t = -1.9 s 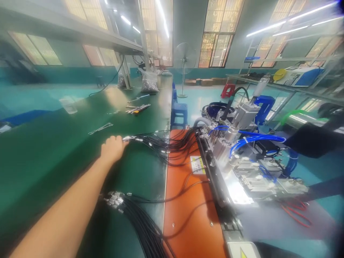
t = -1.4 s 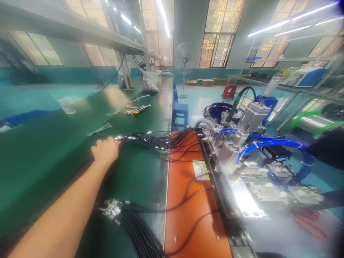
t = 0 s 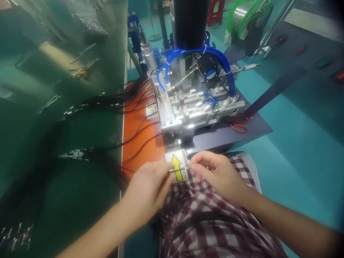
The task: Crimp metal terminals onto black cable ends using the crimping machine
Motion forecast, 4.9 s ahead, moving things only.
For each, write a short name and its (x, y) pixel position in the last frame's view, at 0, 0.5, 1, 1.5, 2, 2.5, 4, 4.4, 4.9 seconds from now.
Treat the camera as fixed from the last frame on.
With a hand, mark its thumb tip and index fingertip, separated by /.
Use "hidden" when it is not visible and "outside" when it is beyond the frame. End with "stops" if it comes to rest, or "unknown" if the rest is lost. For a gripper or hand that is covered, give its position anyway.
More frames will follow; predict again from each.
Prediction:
black cable with stripped end: (175, 171) (171, 149) (169, 149) (169, 149) (169, 149) (172, 151) stops
left hand: (172, 176)/(176, 173) (178, 151)/(181, 154) (172, 149)/(174, 154) (172, 150)/(173, 152) (170, 151)/(173, 144) (175, 151)/(174, 152) stops
right hand: (190, 165)/(191, 172) (181, 145)/(180, 144) (175, 147)/(177, 150) (172, 148)/(176, 150) (175, 151)/(177, 157) (178, 152)/(180, 159) (173, 150)/(176, 153) (174, 152)/(177, 156) (173, 152)/(179, 158)

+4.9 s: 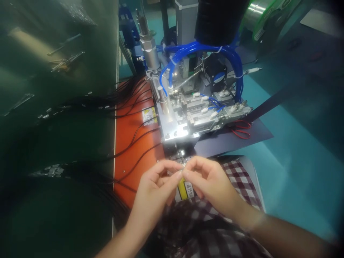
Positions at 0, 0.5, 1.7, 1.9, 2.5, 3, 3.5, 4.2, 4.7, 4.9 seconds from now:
black cable with stripped end: (179, 171) (177, 173) (179, 171) (179, 172) (179, 172) (184, 183) stops
left hand: (182, 171)/(181, 171) (179, 168)/(178, 176) (182, 170)/(180, 176) (182, 171)/(180, 177) (181, 171)/(180, 176) (188, 183)/(185, 187) (189, 185)/(184, 189) (188, 183)/(182, 188) (188, 187)/(183, 192) (187, 185)/(181, 191)
right hand: (181, 171)/(187, 178) (181, 172)/(189, 180) (185, 169)/(186, 173) (185, 167)/(185, 174) (184, 171)/(187, 175) (191, 183)/(193, 187) (191, 186)/(194, 189) (188, 188)/(191, 186) (192, 188)/(193, 187) (189, 194)/(191, 190)

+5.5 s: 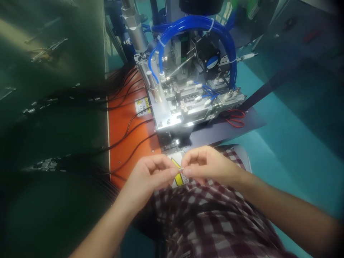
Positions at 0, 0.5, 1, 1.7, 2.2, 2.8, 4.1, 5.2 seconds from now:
black cable with stripped end: (178, 171) (179, 174) (170, 158) (168, 156) (167, 156) (168, 158) (165, 156) (165, 155)
left hand: (180, 170)/(175, 176) (183, 176)/(179, 180) (173, 158)/(170, 165) (171, 154)/(168, 163) (171, 155)/(168, 161) (171, 158)/(169, 166) (170, 156)/(168, 164) (169, 155)/(168, 160)
right hand: (182, 176)/(184, 174) (182, 168)/(182, 173) (177, 156)/(177, 159) (169, 157)/(174, 159) (174, 158)/(175, 164) (171, 156)/(175, 160) (169, 154)/(171, 159) (168, 154)/(171, 158)

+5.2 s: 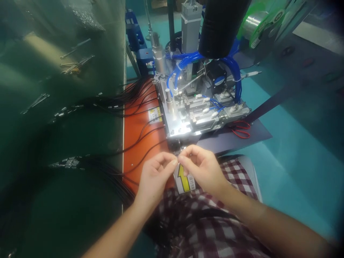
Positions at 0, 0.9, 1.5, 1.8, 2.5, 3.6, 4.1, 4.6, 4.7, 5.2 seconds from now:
black cable with stripped end: (176, 160) (179, 156) (179, 150) (179, 151) (177, 151) (178, 152) (182, 149) stops
left hand: (179, 160)/(178, 164) (182, 156)/(179, 155) (180, 153)/(178, 154) (179, 154)/(179, 155) (176, 154)/(176, 153) (176, 156)/(177, 155) (177, 153)/(182, 151) stops
right hand: (179, 159)/(182, 163) (186, 145)/(188, 151) (188, 141)/(189, 151) (187, 143)/(190, 150) (186, 149)/(188, 152) (186, 148)/(188, 150) (188, 145)/(192, 150) (187, 145)/(190, 150) (188, 145)/(190, 150) (189, 148)/(190, 151)

